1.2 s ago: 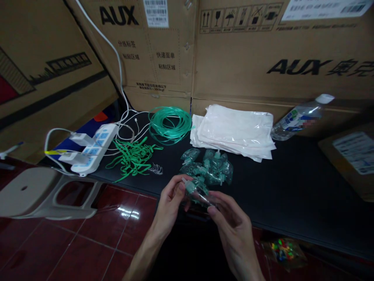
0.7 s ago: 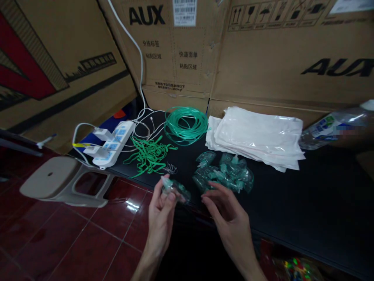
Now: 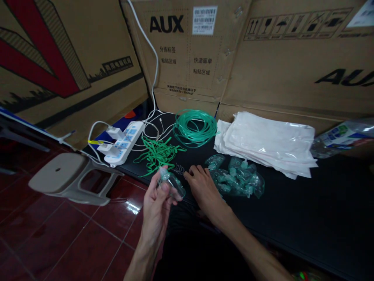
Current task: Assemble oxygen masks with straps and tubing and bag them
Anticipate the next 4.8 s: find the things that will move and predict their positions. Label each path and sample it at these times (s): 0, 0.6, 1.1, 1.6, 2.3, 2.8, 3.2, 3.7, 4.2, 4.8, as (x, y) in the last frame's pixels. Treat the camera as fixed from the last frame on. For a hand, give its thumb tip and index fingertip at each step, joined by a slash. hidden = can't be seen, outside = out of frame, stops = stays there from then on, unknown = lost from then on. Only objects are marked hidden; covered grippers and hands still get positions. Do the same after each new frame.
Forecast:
clear green oxygen mask: (172, 184) (198, 185) (243, 193) (253, 196) (263, 200) (267, 203) (271, 205) (273, 208) (272, 211) (274, 216)
metal nose clip: hidden (227, 188) (276, 206) (294, 216) (289, 216) (293, 219) (295, 221) (290, 228) (287, 230) (289, 234)
left hand: (169, 182)/(166, 167) (196, 179)/(193, 166) (250, 199)/(236, 174) (263, 197)/(242, 180) (270, 199)/(248, 185) (276, 207)/(249, 185) (275, 208)/(249, 184) (273, 207)/(252, 187) (275, 211)/(250, 188) (276, 217)/(257, 195)
right hand: (193, 181)/(183, 179) (224, 189)/(225, 193) (286, 213)/(279, 203) (294, 221)/(295, 211) (276, 223)/(302, 212) (283, 227)/(308, 217) (284, 226)/(301, 219) (292, 232)/(297, 225) (295, 244)/(297, 240) (295, 235)/(291, 239)

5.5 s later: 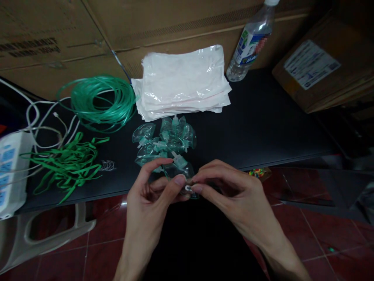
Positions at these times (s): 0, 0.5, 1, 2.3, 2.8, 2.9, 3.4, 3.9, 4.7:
clear green oxygen mask: (182, 175) (182, 181) (175, 179) (173, 192) (177, 191) (179, 197) (178, 197) (182, 204) (183, 211)
metal nose clip: (189, 189) (189, 199) (193, 192) (189, 191) (188, 190) (188, 192) (185, 189) (186, 195) (188, 192)
left hand: (185, 174)/(172, 161) (178, 177)/(167, 163) (185, 193)/(159, 165) (185, 192)/(166, 166) (181, 187)/(172, 171) (180, 184)/(174, 172) (184, 187)/(180, 176) (180, 188)/(181, 181) (183, 191)/(183, 186)
right hand: (191, 186)/(189, 187) (195, 201)/(191, 204) (188, 201)/(193, 173) (199, 196)/(192, 196) (192, 191)/(189, 194) (191, 192)/(187, 196) (190, 193)/(184, 192) (191, 193)/(185, 196) (188, 195)/(188, 191)

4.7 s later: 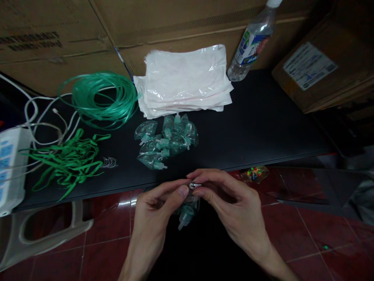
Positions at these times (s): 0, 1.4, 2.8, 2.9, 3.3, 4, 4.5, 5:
clear green oxygen mask: (189, 205) (187, 198) (186, 195) (194, 205) (191, 207) (192, 217) (194, 218) (192, 227)
metal nose clip: (194, 186) (192, 192) (190, 206) (189, 207) (195, 203) (195, 208) (198, 209) (200, 218)
left hand: (188, 185)/(188, 182) (183, 189)/(180, 184) (181, 198)/(178, 204) (181, 194)/(182, 205) (185, 210)/(187, 200) (186, 211)/(187, 204) (184, 212)/(192, 203) (180, 218)/(183, 206)
right hand: (193, 189)/(194, 184) (192, 196)/(195, 178) (191, 216)/(183, 202) (190, 218)/(184, 202) (191, 208)/(191, 195) (187, 218)/(192, 204) (190, 224)/(200, 205) (194, 233)/(200, 211)

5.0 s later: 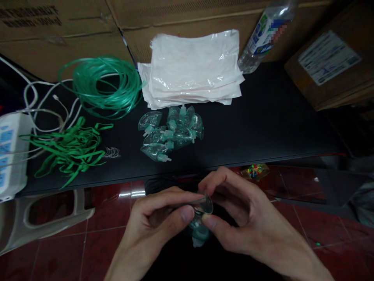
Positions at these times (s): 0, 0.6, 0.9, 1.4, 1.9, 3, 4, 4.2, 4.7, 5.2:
clear green oxygen mask: (199, 219) (202, 219) (203, 229) (200, 227) (195, 217) (201, 218) (202, 234) (202, 234) (200, 240) (199, 246)
metal nose clip: (207, 211) (207, 215) (208, 228) (208, 229) (200, 235) (193, 219) (194, 223) (196, 223) (195, 227) (195, 232)
left hand: (186, 209)/(190, 198) (198, 214)/(207, 203) (194, 227)/(207, 220) (197, 233)/(196, 223) (199, 254)/(184, 234) (196, 240)/(191, 231) (188, 229)/(187, 228) (190, 227)/(187, 227) (189, 224)/(185, 234) (186, 229)/(183, 239)
right hand: (201, 225)/(208, 204) (202, 221)/(203, 207) (207, 234)/(207, 218) (204, 233)/(208, 220) (192, 234)/(201, 230) (196, 214)/(196, 199) (198, 228)/(197, 217) (200, 218)/(193, 214) (201, 223)/(185, 230) (203, 229)/(190, 232)

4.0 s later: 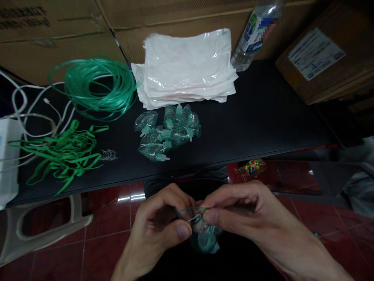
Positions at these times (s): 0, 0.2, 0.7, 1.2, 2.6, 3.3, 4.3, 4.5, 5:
clear green oxygen mask: (203, 229) (203, 229) (202, 235) (202, 240) (204, 240) (198, 176) (198, 180) (198, 176) (196, 173)
metal nose clip: (195, 219) (197, 219) (197, 223) (197, 227) (203, 242) (183, 170) (199, 184) (202, 179) (197, 173)
left hand: (190, 225)/(189, 225) (192, 223)/(189, 224) (190, 221)/(187, 231) (187, 225)/(186, 236) (204, 249)/(197, 252) (177, 171)/(188, 172) (211, 197)/(187, 170) (217, 190)/(192, 168) (199, 175)/(193, 173)
right hand: (200, 224)/(198, 212) (201, 213)/(194, 210) (203, 217)/(187, 226) (204, 223)/(191, 228) (208, 231)/(203, 242) (216, 191)/(206, 159) (208, 185)/(194, 170) (212, 175)/(195, 163) (201, 172)/(189, 161)

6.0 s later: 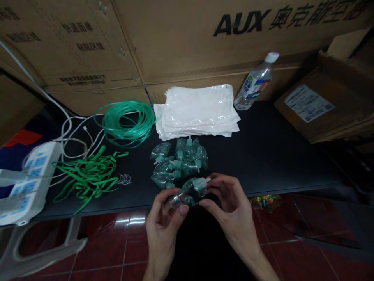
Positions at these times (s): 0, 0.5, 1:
clear green oxygen mask: (189, 194) (187, 203) (191, 201)
left hand: (185, 205)/(177, 192) (168, 201)/(180, 187) (178, 212)/(181, 191)
right hand: (199, 201)/(212, 185) (196, 206)/(197, 193) (191, 218)/(185, 199)

